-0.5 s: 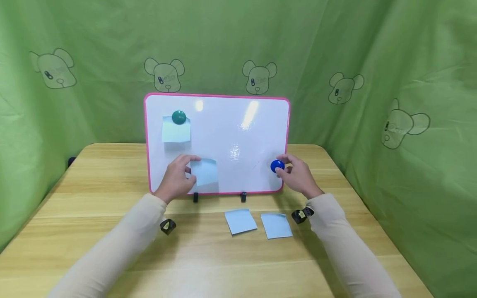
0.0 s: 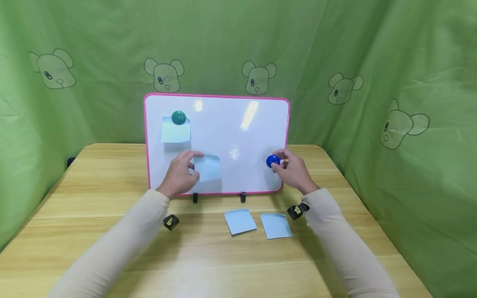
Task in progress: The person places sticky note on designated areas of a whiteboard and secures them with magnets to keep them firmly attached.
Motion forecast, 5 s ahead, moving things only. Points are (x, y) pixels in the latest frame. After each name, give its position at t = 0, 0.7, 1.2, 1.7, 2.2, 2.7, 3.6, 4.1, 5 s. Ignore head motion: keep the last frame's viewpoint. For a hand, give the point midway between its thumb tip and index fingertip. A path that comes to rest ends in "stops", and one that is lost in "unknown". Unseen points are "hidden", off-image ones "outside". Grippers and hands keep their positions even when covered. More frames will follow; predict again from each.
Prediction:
light blue sticky note: (206, 168) (212, 165) (217, 162) (219, 159) (219, 155) (222, 151) (224, 143) (223, 137) (222, 132)
round blue magnet: (273, 161) (267, 157) (262, 155) (256, 152) (251, 147) (246, 143) (237, 137) (231, 132) (225, 126)
left hand: (213, 164) (219, 162) (225, 158) (226, 156) (226, 152) (228, 148) (229, 140) (229, 135) (227, 133)
right hand: (284, 159) (278, 155) (273, 153) (269, 150) (264, 146) (259, 142) (250, 136) (246, 132) (239, 124)

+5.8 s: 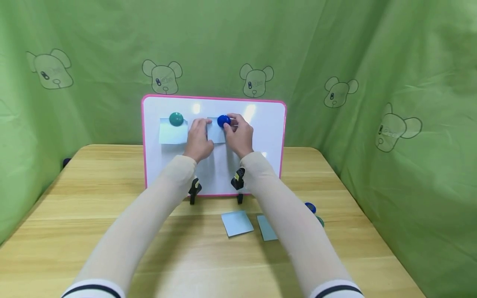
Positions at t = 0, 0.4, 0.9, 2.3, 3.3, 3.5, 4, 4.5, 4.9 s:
left hand: (224, 131) (224, 132) (224, 131) (224, 131) (225, 133) (225, 136) (224, 150) (231, 166) (237, 180)
right hand: (238, 119) (238, 117) (238, 117) (239, 120) (249, 126) (253, 129) (265, 144) (280, 161) (290, 175)

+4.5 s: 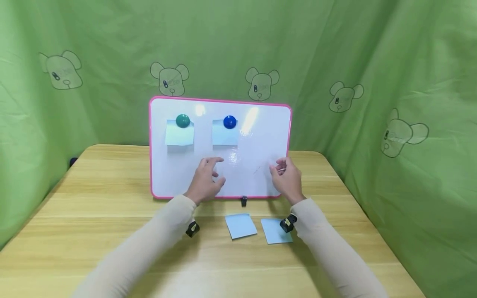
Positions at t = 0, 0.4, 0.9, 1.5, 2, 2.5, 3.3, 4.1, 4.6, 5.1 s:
light blue sticky note: (241, 226) (241, 226) (241, 226) (241, 226) (241, 226) (241, 226) (243, 226) (241, 222) (241, 217) (240, 212)
left hand: (236, 168) (241, 182) (243, 192) (246, 199) (247, 206) (247, 219) (249, 223) (244, 217) (249, 212) (249, 209)
right hand: (284, 164) (295, 178) (306, 190) (311, 202) (308, 212) (306, 216) (316, 213) (322, 213) (323, 212) (329, 207)

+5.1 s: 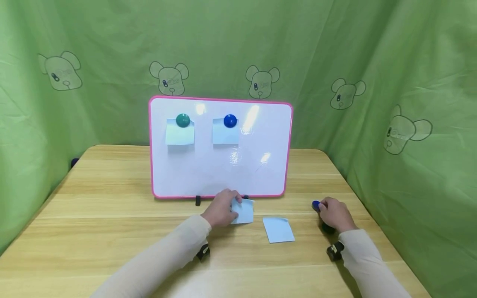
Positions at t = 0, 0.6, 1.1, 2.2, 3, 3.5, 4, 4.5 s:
light blue sticky note: (241, 211) (242, 205) (241, 200) (247, 185) (251, 175) (252, 169) (255, 162) (259, 156)
round blue magnet: (317, 206) (317, 203) (315, 197) (307, 181) (299, 171) (294, 166) (289, 159) (282, 155)
left hand: (250, 208) (251, 201) (251, 197) (255, 183) (259, 173) (259, 167) (262, 160) (265, 156)
right hand: (331, 205) (331, 202) (328, 195) (321, 179) (315, 169) (309, 164) (304, 158) (298, 153)

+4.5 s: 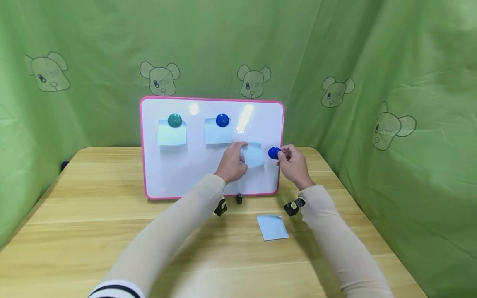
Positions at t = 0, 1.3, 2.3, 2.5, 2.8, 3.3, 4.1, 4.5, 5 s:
light blue sticky note: (252, 155) (254, 141) (255, 135) stops
round blue magnet: (274, 153) (262, 138) (257, 128) (257, 125) (256, 122) stops
left hand: (258, 155) (258, 140) (258, 134) (257, 133) (258, 132) (259, 133) (258, 134) (259, 135) (262, 139)
right hand: (290, 151) (278, 138) (273, 128) (273, 126) (272, 123) (272, 123) (275, 124) (274, 126) (279, 132)

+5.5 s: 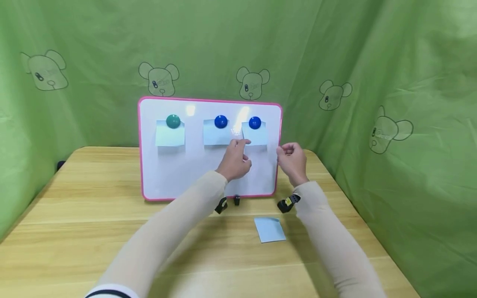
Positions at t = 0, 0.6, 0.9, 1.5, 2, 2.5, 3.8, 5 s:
light blue sticky note: (270, 230) (270, 230) (270, 230) (270, 230) (272, 229) (268, 227) (249, 207) (226, 196)
round green magnet: hidden hidden (316, 226) hidden hidden hidden (306, 217) (288, 190)
left hand: (262, 151) (264, 174) (267, 191) (275, 216) (273, 227) (272, 221) (255, 203) (233, 192)
right hand: (291, 148) (307, 173) (311, 184) (315, 207) (316, 215) (318, 217) (315, 207) (299, 184)

